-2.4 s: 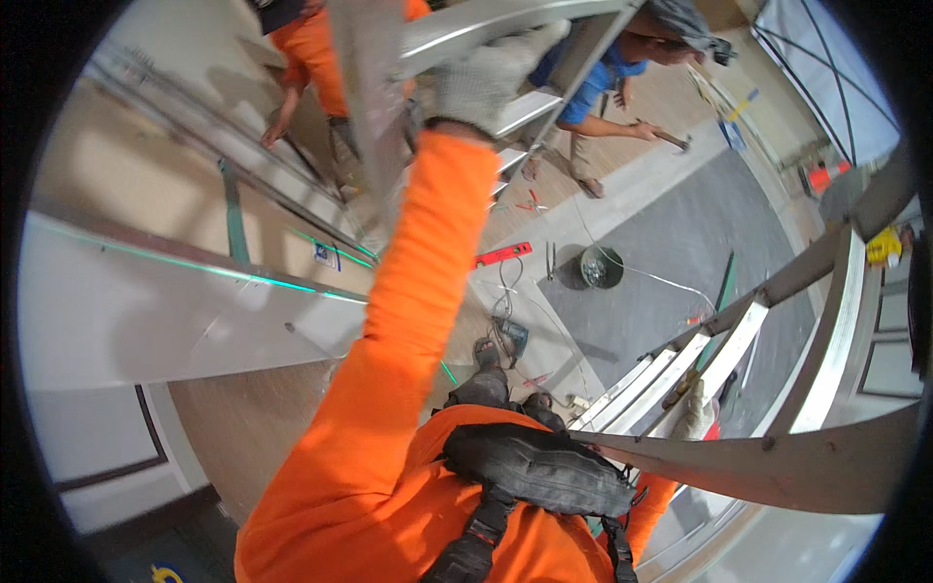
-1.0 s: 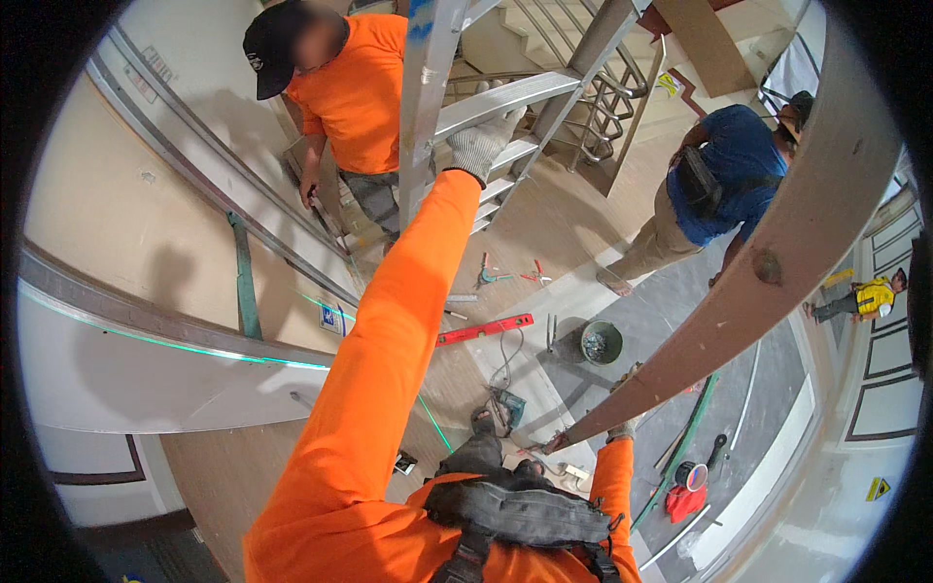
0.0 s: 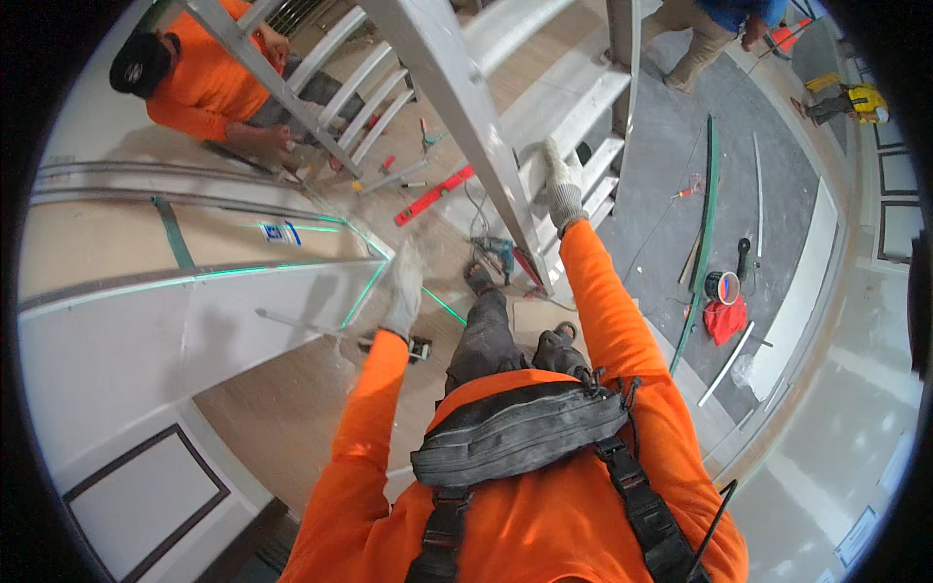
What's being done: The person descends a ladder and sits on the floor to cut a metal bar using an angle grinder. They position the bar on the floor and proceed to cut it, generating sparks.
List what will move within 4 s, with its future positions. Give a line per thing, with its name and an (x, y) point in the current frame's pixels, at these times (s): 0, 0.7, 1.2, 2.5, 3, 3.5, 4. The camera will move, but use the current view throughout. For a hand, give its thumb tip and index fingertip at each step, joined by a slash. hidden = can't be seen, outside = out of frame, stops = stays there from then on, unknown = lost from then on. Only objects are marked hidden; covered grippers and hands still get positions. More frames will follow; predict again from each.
left hand: (397, 247)/(409, 235) (473, 391)/(478, 385) (450, 400)/(459, 404) (390, 323)/(401, 322) (387, 252)/(393, 258) (391, 218)/(386, 217) (381, 208)/(376, 208)
right hand: (549, 140)/(550, 141) (576, 320)/(578, 322) (572, 335)/(580, 334) (464, 236)/(476, 236) (464, 216)/(474, 216) (441, 183)/(450, 178) (430, 163)/(440, 157)

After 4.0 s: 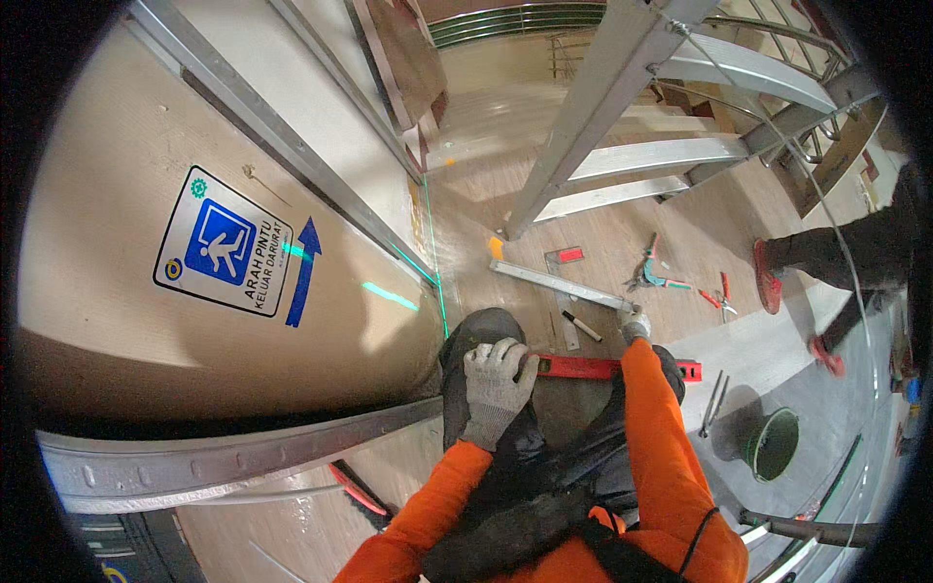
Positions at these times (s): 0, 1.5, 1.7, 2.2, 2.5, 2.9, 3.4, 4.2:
short silver metal channel: (561, 286) (600, 299) (638, 334) (579, 365) (552, 391) (565, 394) (560, 390) (533, 343)
green-handled tin snips: (649, 273) (649, 273) (649, 273) (649, 273) (649, 273) (649, 273) (654, 271) (683, 288)
left hand: (533, 359)/(523, 349) (658, 312)/(652, 266) (669, 350)/(651, 304) (592, 392)/(557, 377) (568, 412)/(541, 401) (577, 420)/(561, 406) (574, 415)/(561, 406) (548, 361)/(542, 358)
right hand: (618, 306)/(631, 306) (728, 301)/(727, 296) (753, 327)/(743, 315) (678, 281)/(682, 280) (653, 299)/(666, 279) (652, 300)/(661, 286) (658, 294)/(670, 277) (682, 317)/(680, 314)

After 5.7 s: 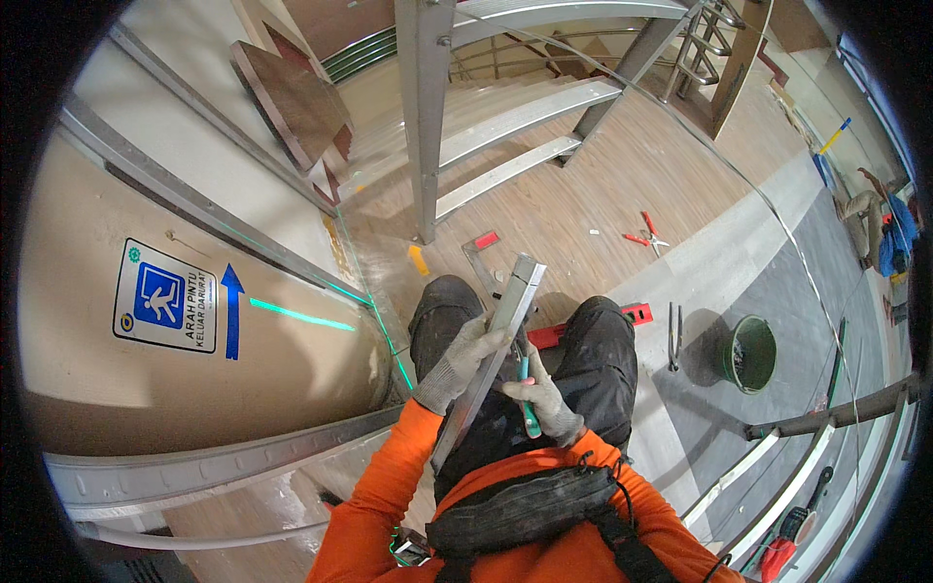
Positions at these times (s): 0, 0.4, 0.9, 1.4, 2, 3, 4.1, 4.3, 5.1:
short silver metal channel: (491, 357) (481, 351) (467, 338) (517, 302) (632, 303) outside hidden hidden hidden
green-handled tin snips: (525, 376) (505, 369) (562, 323) (666, 374) (659, 399) hidden hidden hidden hidden
left hand: (507, 333)/(520, 316) (491, 323)/(505, 310) (484, 318)/(491, 296) (527, 322)/(499, 296) (629, 321)/(617, 320) outside unknown
right hand: (504, 391)/(514, 340) (480, 392)/(498, 326) (537, 351)/(543, 336) (648, 387)/(675, 379) (662, 374)/(683, 361) outside unknown

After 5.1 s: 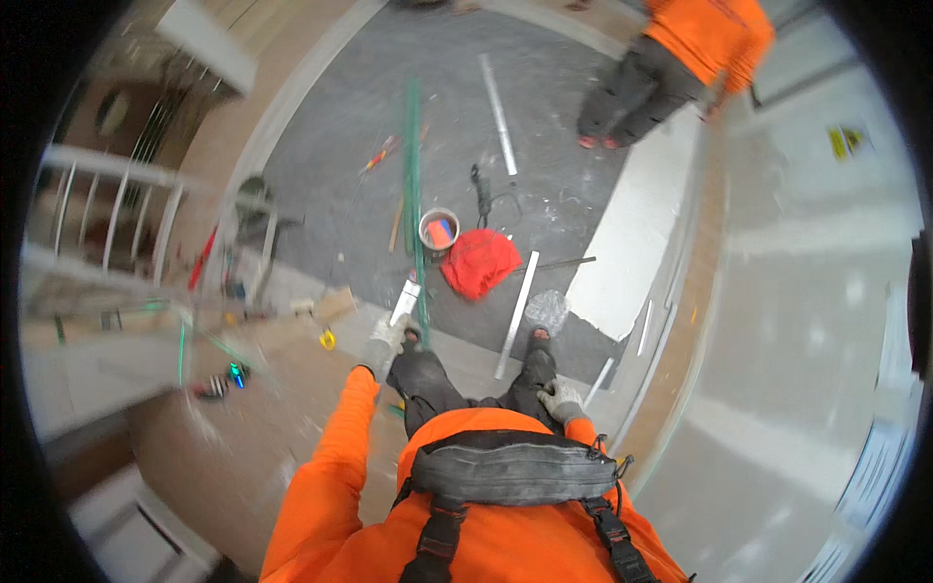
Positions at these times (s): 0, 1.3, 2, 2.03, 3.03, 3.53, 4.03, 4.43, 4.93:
short silver metal channel: (398, 315) (507, 382) (504, 398) (505, 395) (434, 455) (418, 430) (453, 370) (471, 391) (471, 391)
long silver metal channel: (518, 313) (518, 313) (522, 310) (522, 310) (479, 392) (469, 377) (469, 386) stops
corded angle grinder: (481, 192) (481, 192) (478, 185) (478, 184) (509, 211) (518, 237) (524, 254) (502, 281) (455, 332)
left hand: (409, 314)/(408, 320) (513, 380)/(502, 384) (511, 374)/(501, 364) (510, 373)/(502, 364) (441, 437)/(434, 432) (418, 408)/(409, 404) (457, 365)/(436, 363) (470, 352)/(447, 349) (479, 318)/(466, 314)
right hand: (537, 392)/(545, 390) (520, 257)/(526, 251) (469, 184)/(470, 189) (471, 184)/(472, 189) (517, 209)/(504, 205) (533, 240)/(521, 234) (536, 260)/(524, 248) (517, 285)/(503, 275) (472, 330)/(471, 313)

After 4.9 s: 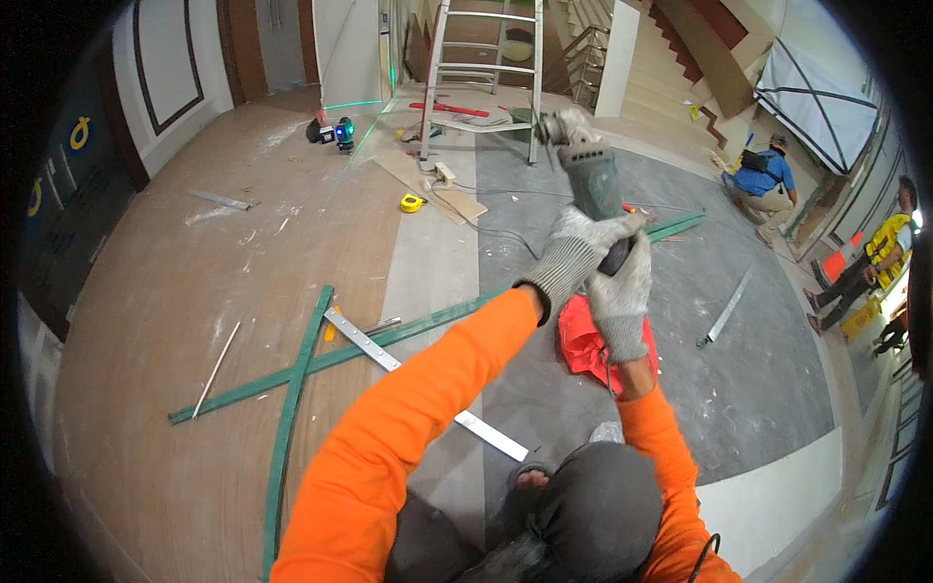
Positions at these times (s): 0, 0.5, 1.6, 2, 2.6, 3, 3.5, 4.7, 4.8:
short silver metal channel: (402, 403) (402, 403) (402, 403) (402, 403) (409, 423) stops
corded angle grinder: (593, 182) (544, 298) (525, 334) (534, 346) (518, 356) (503, 370) (491, 373) (548, 339) (551, 339)
left hand: (633, 228)/(611, 230) (563, 331)/(563, 319) (546, 373)/(524, 360) (457, 384)/(431, 377) (432, 410)/(409, 421) (436, 409)/(419, 416) (441, 410)/(418, 423) (478, 370)/(477, 370) (480, 371)/(477, 372)
right hand: (590, 252)/(626, 221) (566, 284)/(541, 290) (526, 352)/(520, 354) (536, 357)/(536, 358) (523, 367)/(522, 364) (506, 381)/(506, 374) (492, 385)/(494, 379) (551, 340)/(549, 344) (556, 340)/(552, 345)

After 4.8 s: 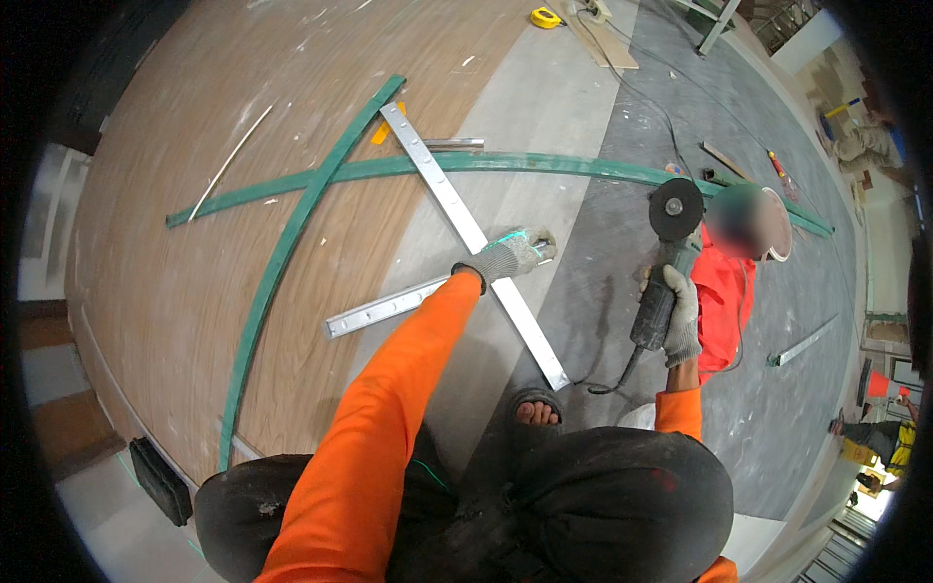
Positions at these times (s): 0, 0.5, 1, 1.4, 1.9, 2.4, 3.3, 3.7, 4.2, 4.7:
short silver metal channel: (430, 291) (517, 335) (520, 329) (520, 329) (520, 329) (520, 329) (517, 334) (585, 288) (645, 319) (669, 333)
corded angle grinder: (666, 270) (666, 267) (679, 255) (683, 249) (665, 252) (640, 254) (619, 260) (692, 252) stops
left hand: (554, 251)/(548, 248) (555, 252)/(542, 249) (633, 286)/(617, 260) (658, 297)/(639, 270) (655, 306)/(622, 262) (622, 336)/(611, 281) (555, 273)/(529, 254) (620, 245)/(597, 203) (668, 289)/(658, 224) (695, 331)/(695, 263)
right hand: (666, 269)/(656, 270) (667, 269)/(654, 274) (681, 252)/(671, 247) (672, 252)/(694, 246) (661, 259)/(668, 252) (616, 259)/(625, 256) (601, 270)/(636, 254) (665, 219)/(679, 199) (721, 231)/(724, 229) (768, 267)/(766, 276)

